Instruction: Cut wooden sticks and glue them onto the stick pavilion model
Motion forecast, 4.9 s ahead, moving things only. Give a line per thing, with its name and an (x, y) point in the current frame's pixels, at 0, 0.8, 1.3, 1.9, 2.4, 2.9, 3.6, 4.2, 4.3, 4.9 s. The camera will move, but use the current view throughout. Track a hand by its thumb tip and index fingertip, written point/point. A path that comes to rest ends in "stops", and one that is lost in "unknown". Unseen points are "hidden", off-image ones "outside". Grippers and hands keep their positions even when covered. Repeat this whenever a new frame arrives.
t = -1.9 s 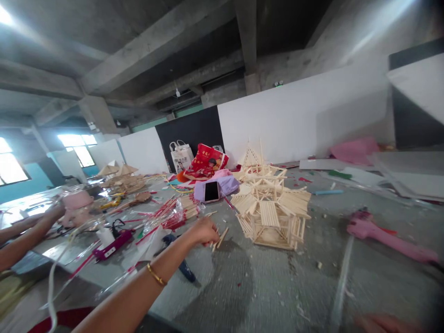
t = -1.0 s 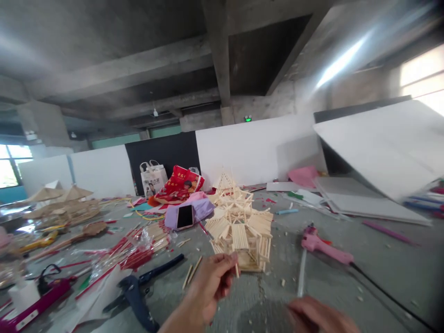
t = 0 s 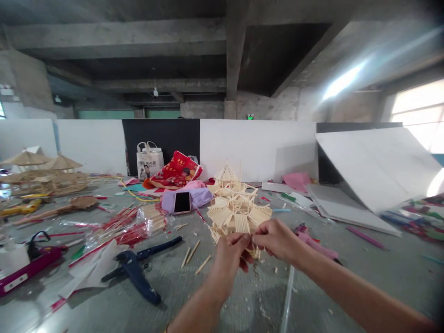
short wooden stick: (252, 244) hidden hidden hidden hidden hidden hidden (260, 244) (261, 246) (270, 264)
left hand: (253, 234)/(254, 242) (238, 232)/(241, 239) (238, 233)/(242, 240) (239, 234)/(242, 243) (240, 236)/(245, 243) (241, 238)/(245, 246) (245, 240)/(247, 254) (255, 250)/(261, 256) (255, 253)/(262, 257) (264, 265)/(270, 263)
right hand: (256, 238)/(259, 247) (253, 225)/(257, 224) (249, 224)/(256, 226) (252, 229)/(253, 234) (250, 228)/(252, 233) (252, 229)/(253, 234) (254, 232)/(253, 240) (269, 243)/(262, 249) (270, 245)/(264, 252) (281, 270)/(283, 281)

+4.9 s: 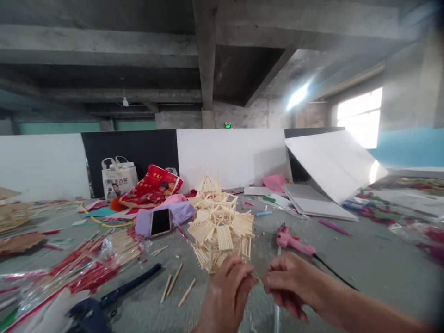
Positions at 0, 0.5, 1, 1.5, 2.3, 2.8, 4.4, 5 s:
short wooden stick: (255, 277) (253, 268) (245, 264) (237, 260) (238, 264) (236, 230) hidden (246, 279)
left hand: (249, 279)/(256, 276) (244, 275)/(250, 277) (234, 267)/(240, 268) (241, 259)/(239, 267) (233, 253)/(239, 266) (230, 254)/(235, 265) (226, 252)/(230, 263) (250, 264)/(253, 275)
right hand: (265, 282)/(269, 293) (259, 239)/(263, 249) (245, 237)/(245, 243) (247, 272)/(254, 290) (244, 257)/(249, 267) (237, 235)/(240, 236) (228, 229)/(234, 232) (288, 237)/(293, 240)

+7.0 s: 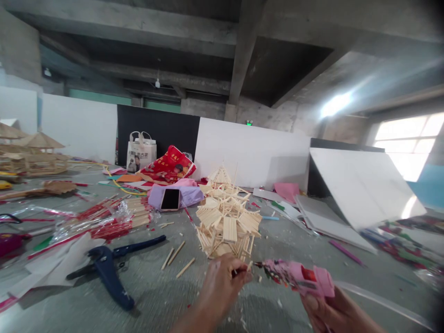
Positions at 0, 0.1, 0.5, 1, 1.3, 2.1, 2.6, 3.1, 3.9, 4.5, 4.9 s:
short wooden stick: (249, 266) (249, 266) (244, 267) (240, 261) (236, 251) (239, 223) (240, 221) (241, 219) hidden hidden hidden
pink hot glue gun: hidden (297, 277) (302, 241) (302, 248) stops
left hand: (250, 274)/(251, 280) (252, 275)/(252, 279) (252, 260)/(246, 268) (243, 250)/(238, 259) (237, 247)/(235, 254) (225, 236)/(224, 245) (225, 238)/(226, 250) (228, 240)/(228, 250) (233, 243)/(229, 251) (235, 244)/(230, 251) (235, 245)/(231, 255)

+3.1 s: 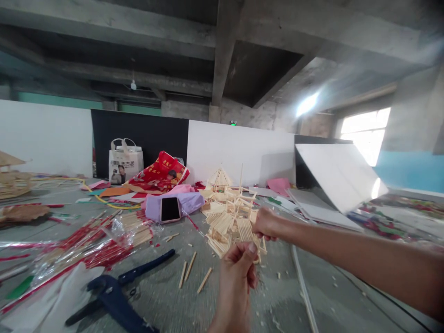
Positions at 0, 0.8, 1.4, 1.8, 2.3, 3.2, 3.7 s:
left hand: (255, 243)/(254, 254) (258, 246)/(253, 254) (260, 246)/(254, 254) (260, 247)/(256, 257) stops
right hand: (248, 226)/(255, 232) (260, 237)/(261, 232) (260, 237)/(260, 233) (261, 240)/(258, 227) (261, 240)/(257, 233) (259, 238)/(256, 234) (259, 237)/(255, 234)

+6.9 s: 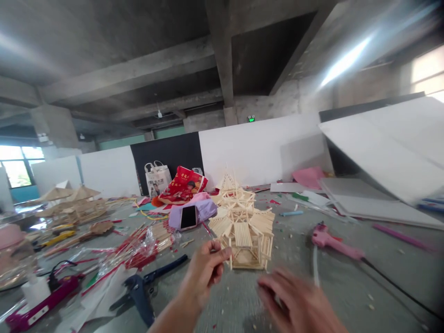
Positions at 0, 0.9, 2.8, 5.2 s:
short wooden stick: (230, 253) (225, 246) hidden hidden
left hand: (233, 247)/(221, 252) (231, 252)/(231, 260) (236, 242)/(232, 250) (235, 236)/(229, 244)

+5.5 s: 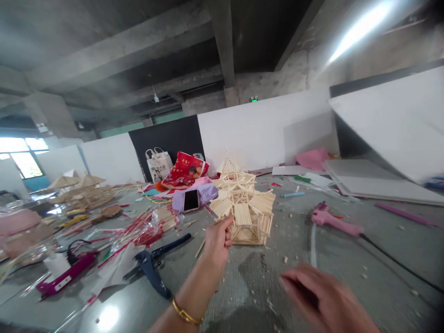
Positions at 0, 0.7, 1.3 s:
right hand: (283, 281)/(279, 285) (235, 221)/(239, 223) (241, 230)/(243, 233)

